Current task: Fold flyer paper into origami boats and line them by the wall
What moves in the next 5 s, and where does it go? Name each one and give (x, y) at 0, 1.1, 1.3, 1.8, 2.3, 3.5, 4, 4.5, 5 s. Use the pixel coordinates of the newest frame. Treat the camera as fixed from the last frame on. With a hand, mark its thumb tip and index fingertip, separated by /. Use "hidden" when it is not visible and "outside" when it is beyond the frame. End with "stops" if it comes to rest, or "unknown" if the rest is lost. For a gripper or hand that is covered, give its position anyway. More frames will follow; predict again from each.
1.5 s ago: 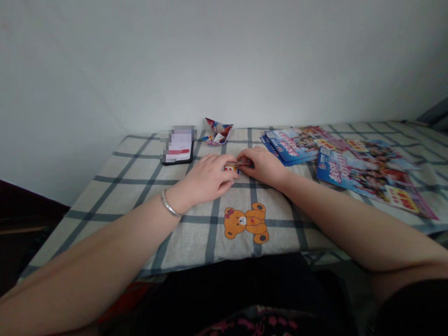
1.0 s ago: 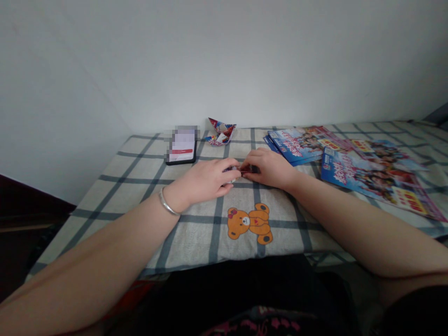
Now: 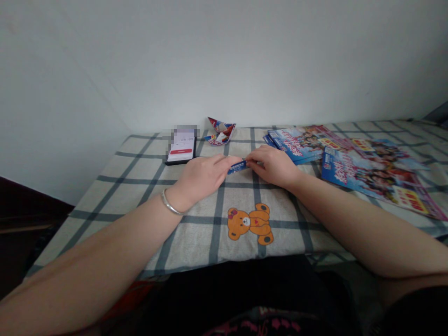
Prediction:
folded colorful flyer paper: (238, 166) (239, 185) (241, 181) (239, 166) (240, 168) (240, 166) (239, 167) (240, 167) (241, 170)
left hand: (227, 169)/(237, 159) (234, 178)/(239, 181) (233, 174)/(234, 175) (223, 167)/(229, 164) (234, 175)/(239, 172) (232, 175)/(243, 173) (230, 175)/(240, 174) (230, 176)/(242, 175) (233, 178)/(244, 175)
right hand: (248, 163)/(245, 165) (245, 168)/(240, 165) (248, 166)/(239, 158) (244, 172)/(237, 160) (247, 167)/(240, 159) (249, 168)/(245, 168) (246, 172)/(244, 174) (250, 164)/(247, 156) (251, 171)/(243, 170)

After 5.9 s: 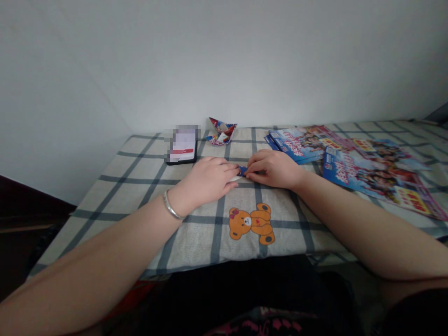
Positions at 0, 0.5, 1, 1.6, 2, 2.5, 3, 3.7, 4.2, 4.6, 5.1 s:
left hand: (236, 183)/(238, 171) (227, 174)/(219, 173) (228, 173)/(227, 164) (230, 175)/(231, 165) (231, 164)/(236, 161) (227, 166)/(231, 168) (235, 182)/(244, 183) (234, 183)/(246, 186) (233, 186)/(244, 191) (236, 186)/(246, 186) (237, 187)/(246, 183)
right hand: (247, 175)/(247, 177) (251, 168)/(254, 171) (247, 174)/(248, 167) (248, 174)/(247, 168) (249, 166)/(250, 165) (252, 169)/(248, 172) (254, 175)/(249, 179) (251, 182)/(249, 186) (248, 178)/(247, 180) (246, 179)/(247, 179) (246, 176)/(241, 167)

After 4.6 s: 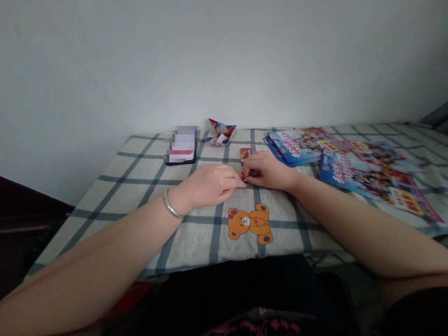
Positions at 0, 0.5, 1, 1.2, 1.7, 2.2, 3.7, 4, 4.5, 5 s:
left hand: (235, 186)/(245, 187) (236, 187)/(245, 183) (234, 187)/(240, 190) (234, 187)/(240, 190) (234, 187)/(240, 190) (236, 189)/(241, 188) (235, 189)/(240, 189) (235, 186)/(242, 179) (229, 172)/(229, 165) (229, 173)/(232, 162)
right hand: (245, 180)/(246, 179) (245, 177)/(240, 168) (246, 177)/(239, 166) (245, 181)/(235, 159) (248, 177)/(238, 152) (255, 170)/(240, 150) (254, 169)/(240, 153) (247, 168)/(245, 150) (243, 178)/(238, 155) (250, 179)/(235, 158)

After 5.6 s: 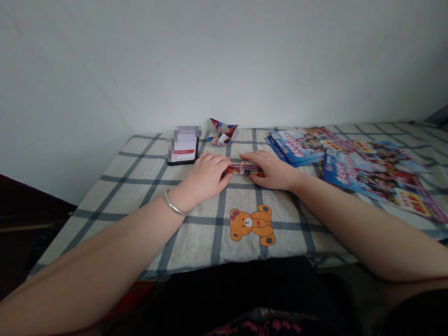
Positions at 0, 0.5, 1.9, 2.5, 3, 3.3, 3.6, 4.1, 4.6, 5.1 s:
folded colorful flyer paper: (242, 170) (242, 170) (245, 166) (242, 166) (243, 165) (242, 162) (241, 158) (244, 164) (245, 165) (249, 169)
left hand: (231, 173)/(233, 165) (233, 174)/(234, 166) (233, 174)/(236, 175) (234, 178)/(235, 177) (229, 175)/(226, 174) (224, 172)/(224, 173) (223, 169)/(225, 169) (225, 172)/(228, 171) (227, 173)/(231, 173) (231, 178)/(234, 179)
right hand: (252, 176)/(239, 158) (250, 175)/(239, 158) (256, 167)/(248, 167) (249, 176)/(248, 168) (252, 168)/(252, 160) (263, 160)/(254, 154) (261, 156)/(252, 148) (262, 157)/(256, 158) (262, 158)/(258, 159) (263, 162)/(258, 164)

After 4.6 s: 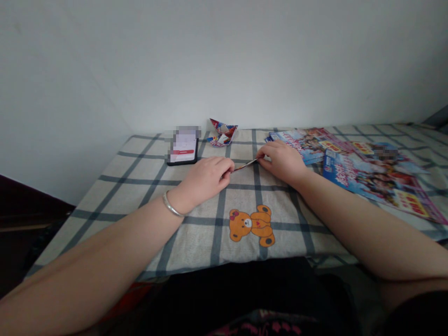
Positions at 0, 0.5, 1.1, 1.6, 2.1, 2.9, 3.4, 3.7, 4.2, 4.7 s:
folded colorful flyer paper: (245, 165) (249, 170) (245, 174) (241, 175) (239, 175) (245, 165) stops
left hand: (226, 173)/(231, 174) (231, 179)/(234, 180) (239, 184)/(239, 185) (234, 179)/(228, 181) (231, 178)/(227, 181) (231, 181)/(233, 182) (233, 183)/(238, 181) (234, 183)/(236, 183) (234, 185)/(231, 185) (233, 184)/(234, 186)
right hand: (261, 159)/(258, 160) (262, 163)/(257, 164) (248, 179)/(249, 177) (245, 183)/(244, 180) (245, 182)/(240, 187) (247, 182)/(241, 183) (250, 180)/(243, 181) (250, 178)/(245, 180) (251, 177)/(246, 179) (255, 175)/(252, 178)

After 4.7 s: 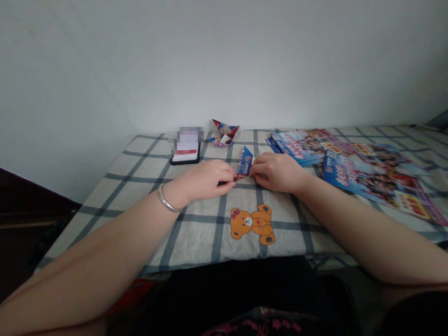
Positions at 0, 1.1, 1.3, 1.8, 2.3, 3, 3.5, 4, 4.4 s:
left hand: (234, 184)/(235, 186) (237, 177)/(235, 162) (236, 176)/(235, 160) (241, 175)/(246, 148) (246, 179)/(251, 148) (242, 176)/(249, 148) stops
right hand: (256, 175)/(253, 179) (250, 170)/(245, 157) (247, 172)/(241, 156) (246, 168)/(238, 148) (243, 170)/(236, 154) (243, 169)/(235, 156) (245, 174)/(232, 159) (247, 172)/(233, 153) (247, 171)/(234, 153)

